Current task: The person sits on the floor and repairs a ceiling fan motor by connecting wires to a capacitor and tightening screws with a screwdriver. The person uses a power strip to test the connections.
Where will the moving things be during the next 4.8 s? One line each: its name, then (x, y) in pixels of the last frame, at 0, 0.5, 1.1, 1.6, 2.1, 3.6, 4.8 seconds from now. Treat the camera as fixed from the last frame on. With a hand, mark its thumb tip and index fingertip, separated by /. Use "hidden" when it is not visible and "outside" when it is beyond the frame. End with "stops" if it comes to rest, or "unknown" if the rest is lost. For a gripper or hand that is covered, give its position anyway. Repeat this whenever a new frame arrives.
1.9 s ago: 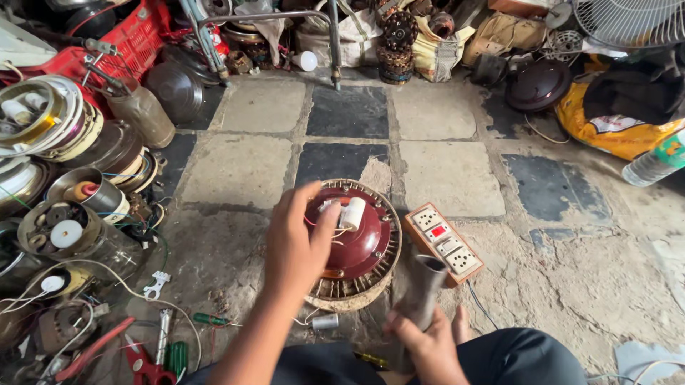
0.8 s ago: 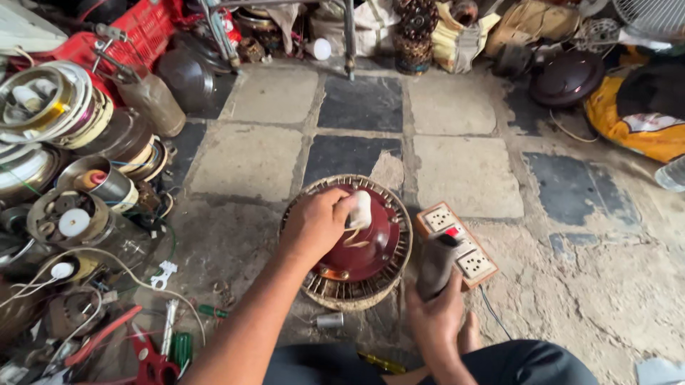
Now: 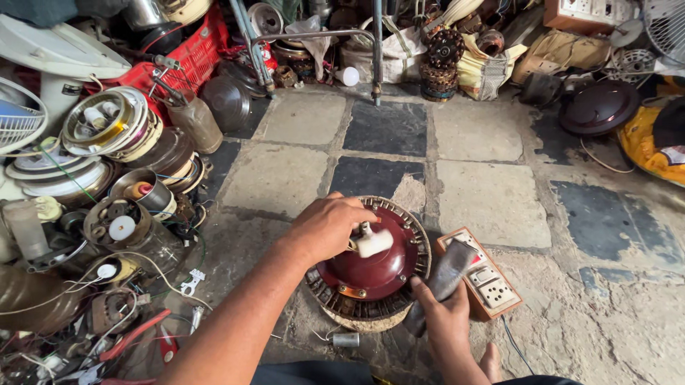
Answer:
maroon ceiling fan motor: (369, 253) (360, 264) (239, 243) (234, 236) (270, 250) (160, 317) (259, 251)
short metal pipe: (441, 284) (423, 322) (410, 338) stops
left hand: (354, 235)/(372, 220) (346, 215)/(346, 204) (193, 251)/(198, 236) (200, 237)/(207, 227) (287, 283)/(289, 273) (135, 310)/(204, 315) (237, 241)/(245, 228)
right hand: (418, 280)/(434, 272) (405, 324)/(419, 323) (270, 248)/(300, 203) (204, 216)/(235, 197) (260, 211)/(282, 221) (122, 228)/(179, 247) (252, 243)/(236, 223)

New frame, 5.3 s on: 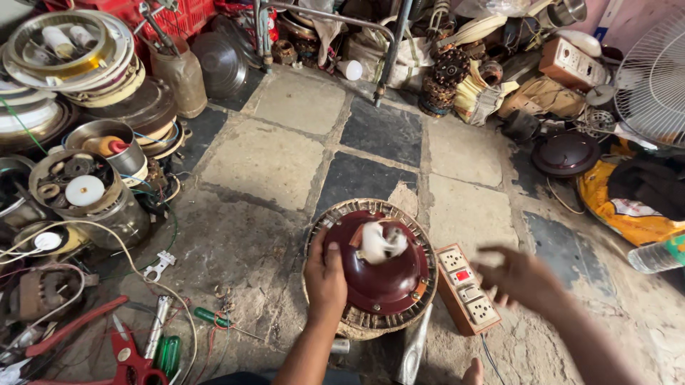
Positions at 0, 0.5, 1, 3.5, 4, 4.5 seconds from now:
maroon ceiling fan motor: (375, 262) (436, 297) (497, 374) outside stops
left hand: (333, 243)/(327, 224) (434, 326)/(391, 291) outside unknown
right hand: (470, 266)/(480, 250) (526, 360)/(528, 342) outside outside unknown

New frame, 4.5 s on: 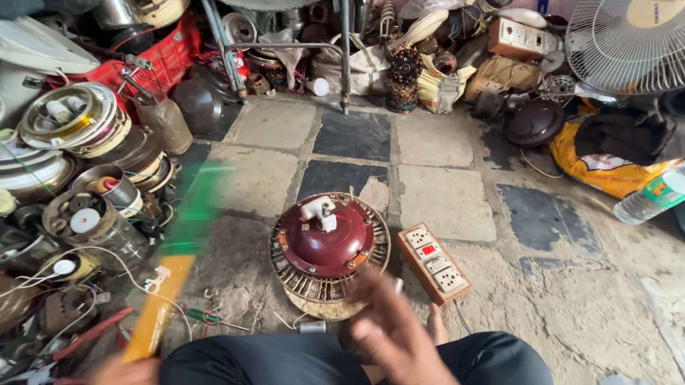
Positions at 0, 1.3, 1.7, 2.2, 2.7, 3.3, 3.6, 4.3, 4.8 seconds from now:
maroon ceiling fan motor: (326, 235) (317, 233) (315, 233) (317, 230) (321, 237) (322, 236) (317, 227) (312, 227) (311, 224)
long yellow-shaft screwdriver with green handle: hidden (354, 102) (355, 100) (340, 93) (361, 95) (345, 92) (339, 95) stops
right hand: (367, 319)/(368, 273) (389, 16)/(365, 53) (392, 16)/(370, 51) (369, 8)/(353, 47) (401, 29)/(375, 53) (366, 20)/(365, 10) (364, 8)/(348, 24) (361, 2)/(347, 26) (355, 3)/(341, 26)

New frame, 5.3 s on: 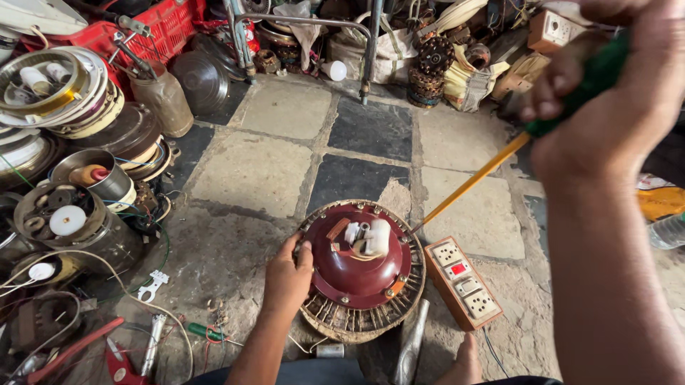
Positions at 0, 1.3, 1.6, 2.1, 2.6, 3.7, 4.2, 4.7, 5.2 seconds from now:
long yellow-shaft screwdriver with green handle: (524, 138) (527, 173) (520, 161) (538, 170) (562, 210) (537, 219) (504, 210) hidden hidden
left hand: (309, 242)/(304, 231) (306, 236)/(306, 224) (304, 234)/(303, 223) (304, 262)/(296, 246) (297, 245)/(295, 234) (301, 252)/(299, 231) (301, 246)/(300, 225) (302, 251)/(299, 229) (299, 246)/(296, 226)
right hand: (660, 35)/(582, 54) (668, 51)/(574, 108) (652, 68)/(562, 83) outside/(632, 76) outside outside/(607, 174) (634, 145)/(535, 134) outside/(298, 363) (357, 255)/(316, 224)

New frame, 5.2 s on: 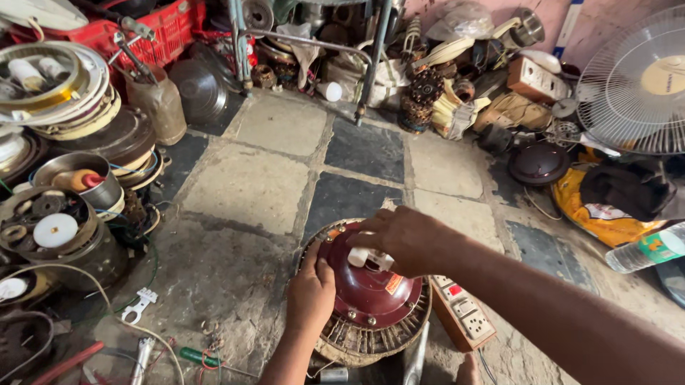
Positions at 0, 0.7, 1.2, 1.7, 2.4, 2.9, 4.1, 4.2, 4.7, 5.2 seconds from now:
maroon ceiling fan motor: (369, 276) (370, 275) (382, 283) (382, 283) (391, 292) (404, 286) (353, 291) (353, 291) (361, 291) (353, 285)
small green-handled screwdriver: (216, 363) (216, 363) (216, 363) (216, 363) (216, 363) (216, 363) outside (236, 384) (413, 330) (398, 313)
left hand: (323, 260)/(317, 240) (325, 259)/(319, 240) (310, 258)/(313, 262) (327, 329)/(323, 316) (376, 302)/(381, 270) (385, 305)/(387, 265) outside/(113, 369) outside/(229, 370) (355, 249)/(353, 230) (371, 251)/(367, 247)
right hand: (387, 270)/(347, 238) (373, 249)/(387, 224) (474, 330)/(474, 315) (455, 376)/(451, 359) (462, 383)/(454, 365) (455, 372)/(455, 359) outside/(377, 380) outside/(347, 382) (411, 338)/(404, 327) (388, 305)/(401, 283)

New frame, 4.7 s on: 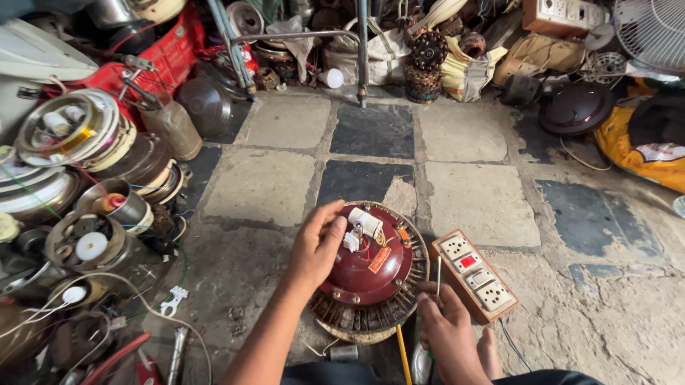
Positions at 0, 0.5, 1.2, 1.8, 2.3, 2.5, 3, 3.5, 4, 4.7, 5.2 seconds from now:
maroon ceiling fan motor: (363, 258) (363, 255) (356, 271) (355, 264) (356, 271) (363, 270) (366, 270) (352, 273) (353, 266) (349, 261) (348, 260)
small green-handled screwdriver: (438, 294) (419, 280) (435, 277) (396, 244) (406, 250) (412, 248) (414, 247) (393, 259) (387, 258) (376, 260) (377, 259)
left hand: (343, 218)/(343, 201) (363, 218)/(362, 216) (366, 210)/(370, 229) (364, 202)/(369, 224) (367, 211)/(360, 209) (369, 212)/(361, 213) (372, 213)/(360, 218) (356, 227)/(355, 225) (336, 242)/(335, 229) (351, 277)/(346, 272) (353, 284)/(348, 271)
right hand: (423, 299)/(418, 290) (392, 268)/(409, 248) (402, 266)/(405, 250) (375, 252)/(375, 246) (381, 256)/(380, 252) (383, 255)/(380, 252) (384, 255)/(381, 252) (369, 268)/(369, 262) (363, 270)/(366, 266) (362, 279)/(362, 271) (362, 276)/(360, 269)

